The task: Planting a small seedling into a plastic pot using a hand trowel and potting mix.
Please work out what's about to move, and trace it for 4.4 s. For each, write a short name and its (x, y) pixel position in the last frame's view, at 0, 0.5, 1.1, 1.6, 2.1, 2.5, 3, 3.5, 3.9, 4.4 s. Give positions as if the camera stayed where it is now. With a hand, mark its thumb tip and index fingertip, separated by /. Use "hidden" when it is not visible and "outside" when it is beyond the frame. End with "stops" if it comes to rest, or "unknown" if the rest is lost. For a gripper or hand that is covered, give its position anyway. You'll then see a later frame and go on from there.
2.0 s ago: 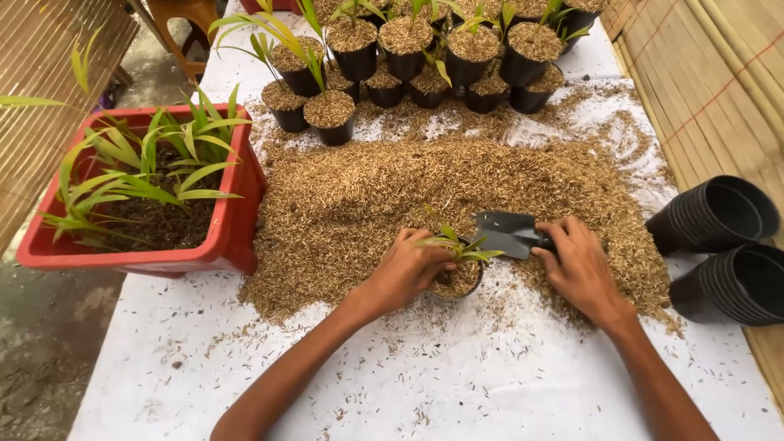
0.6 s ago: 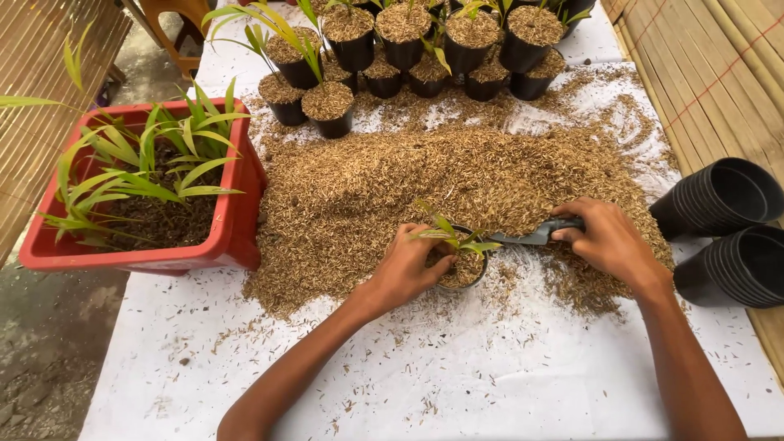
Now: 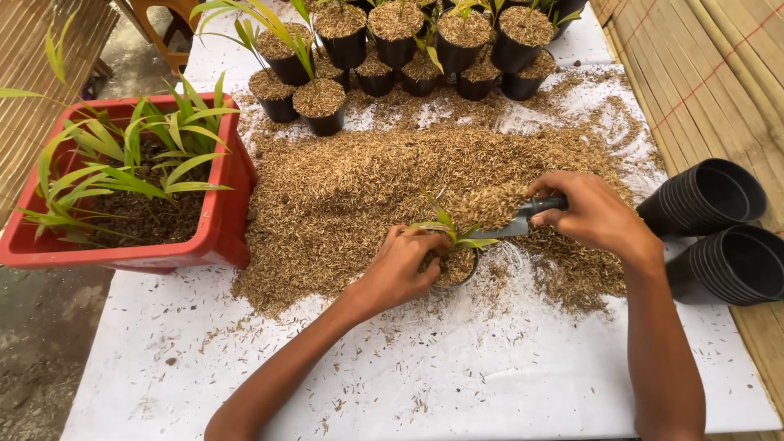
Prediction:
dark metal hand trowel: (517, 218) (500, 205) (508, 203) (511, 207) (498, 222) (540, 208) (545, 218) (534, 209) (527, 209) (515, 200)
left hand: (435, 266)/(447, 257) (445, 260)/(448, 253) (445, 258)/(443, 250) (445, 261)/(441, 255) (443, 261)/(440, 255) (446, 262)/(443, 256) (460, 293)/(441, 257) (437, 294)/(444, 254) (431, 285)/(434, 246) (435, 284)/(428, 232)
right hand: (540, 220)/(533, 210) (520, 221)/(516, 197) (539, 223)/(534, 203) (538, 223)/(531, 211) (521, 236)/(515, 223) (567, 220)/(558, 224) (558, 229)/(555, 234) (548, 220)/(545, 212) (545, 225)/(539, 211) (545, 217)/(536, 208)

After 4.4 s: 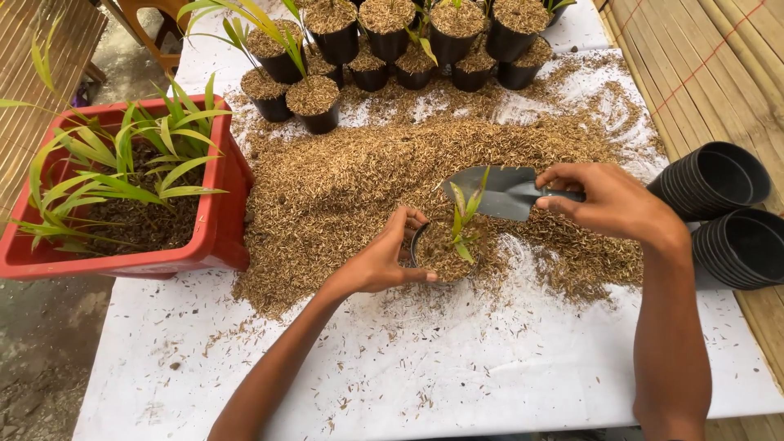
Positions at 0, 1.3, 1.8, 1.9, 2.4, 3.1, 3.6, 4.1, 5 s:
dark metal hand trowel: (514, 192) (528, 197) (527, 191) (540, 208) (511, 237) (510, 204) (531, 197) (537, 235) (520, 204)
left hand: (436, 281)/(427, 228) (441, 293)/(439, 221) (426, 286)/(429, 221) (415, 284)/(427, 223) (394, 268)/(422, 219) (398, 241)/(420, 221) (409, 234)/(418, 218) (397, 249)/(419, 211) (414, 278)/(414, 210)
right hand: (545, 209)/(536, 200) (556, 200)/(545, 198) (561, 198)/(546, 201) (573, 212)/(568, 231) (541, 235)/(529, 242) (542, 210)/(528, 201) (567, 203)/(552, 210) (562, 229)/(577, 244) (556, 207)/(542, 206)

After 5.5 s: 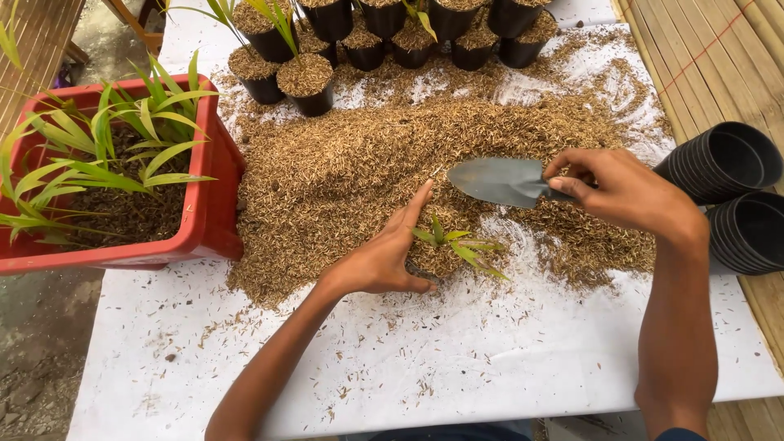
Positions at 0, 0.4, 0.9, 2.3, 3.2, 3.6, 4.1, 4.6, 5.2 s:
dark metal hand trowel: (519, 183) (541, 248) (491, 224) (538, 188) (541, 190) (531, 203) (529, 205) (524, 204) (516, 206)
small black pot with seedling: (436, 251) (436, 251) (408, 233) (440, 229) (448, 239) stops
left hand: (427, 293)/(426, 176) (429, 289)/(438, 191) (402, 276)/(407, 175) (460, 258)/(422, 178) (468, 273)/(433, 193) (467, 280)/(430, 195) (459, 274)/(446, 199) (452, 272)/(446, 202) (467, 272)/(435, 208)
right hand: (556, 189)/(546, 189) (567, 237)/(576, 253) (515, 224)/(504, 219) (569, 193)/(559, 180) (574, 194)/(562, 180) (564, 208)/(550, 194) (564, 210)/(547, 193) (561, 212)/(548, 195) (547, 214)/(534, 189)

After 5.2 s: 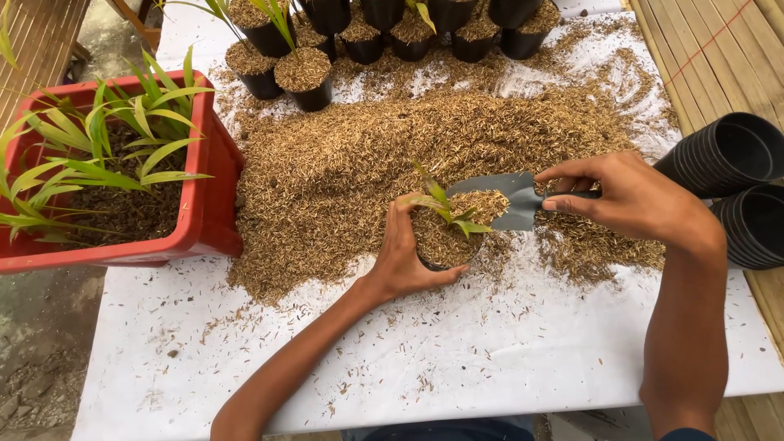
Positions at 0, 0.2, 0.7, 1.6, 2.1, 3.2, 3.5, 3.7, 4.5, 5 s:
dark metal hand trowel: (514, 201) (514, 199) (508, 190) (509, 207) (502, 207) (490, 199) stops
left hand: (465, 268)/(433, 204) (465, 271)/(435, 213) (464, 273)/(449, 222) (466, 271)/(436, 204) (467, 274)/(432, 200) (457, 273)/(421, 203) (453, 272)/(420, 204) (448, 273)/(420, 204) (462, 275)/(418, 202) (463, 274)/(421, 201)
right hand: (546, 209)/(533, 184) (549, 209)/(531, 179) (544, 204)/(536, 162) (526, 204)/(528, 214) (521, 206)/(523, 214) (508, 199)/(512, 206) stops

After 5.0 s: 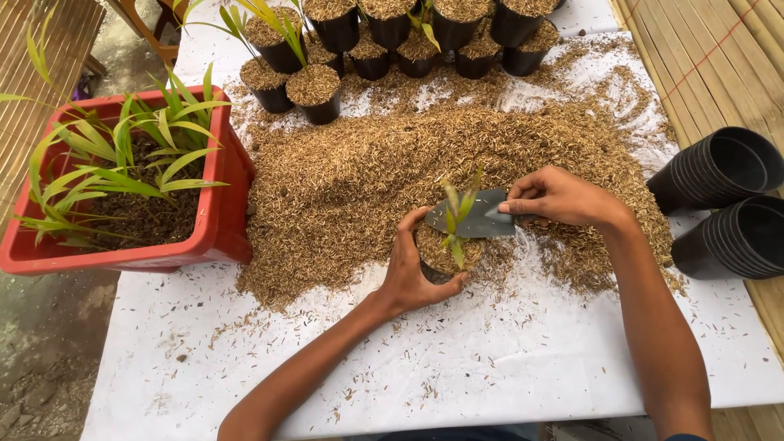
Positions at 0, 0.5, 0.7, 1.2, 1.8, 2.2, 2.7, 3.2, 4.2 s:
dark metal hand trowel: (491, 212) (493, 208) (491, 212) (477, 208) (474, 203) (475, 203) (479, 203) (476, 206) (483, 204)
left hand: (467, 281)/(427, 210) (460, 280)/(427, 207) (466, 278)/(423, 211) (471, 282)/(421, 205) (455, 283)/(402, 195) (447, 279)/(407, 197) (442, 276)/(411, 204) (423, 271)/(403, 208) (411, 227)/(410, 206)
right hand: (507, 210)/(512, 219) (507, 209)/(513, 218) (509, 210)/(513, 217) (497, 208)/(494, 209) (490, 201)/(492, 207) (492, 203)/(491, 204) (495, 202)/(494, 205) (494, 200)/(495, 208) (495, 194)/(493, 206)

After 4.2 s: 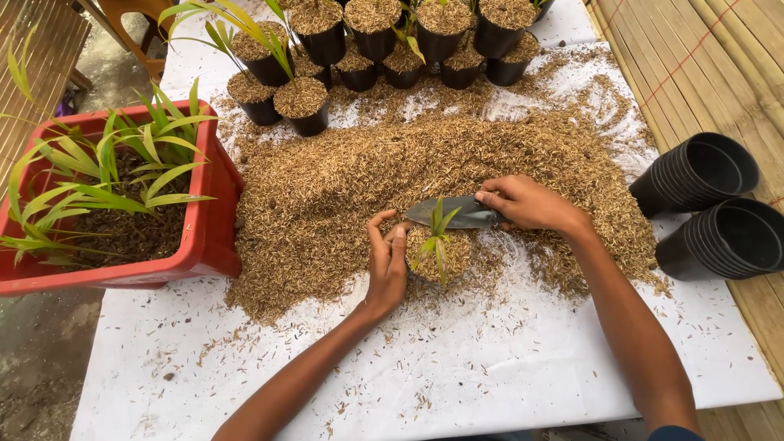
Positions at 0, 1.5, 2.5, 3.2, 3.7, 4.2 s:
dark metal hand trowel: (472, 212) (459, 216) (466, 216) (472, 218) (492, 219) (500, 231)
left hand: (400, 236)/(399, 215) (400, 247)/(400, 211) (403, 246)/(407, 211) (400, 254)/(403, 214) (428, 287)/(413, 211) (438, 288)/(417, 213)
right hand: (483, 201)/(481, 214) (475, 213)/(470, 215) (480, 215)/(476, 212) (485, 217)/(480, 214) (507, 214)/(505, 215) (510, 225)/(507, 225)

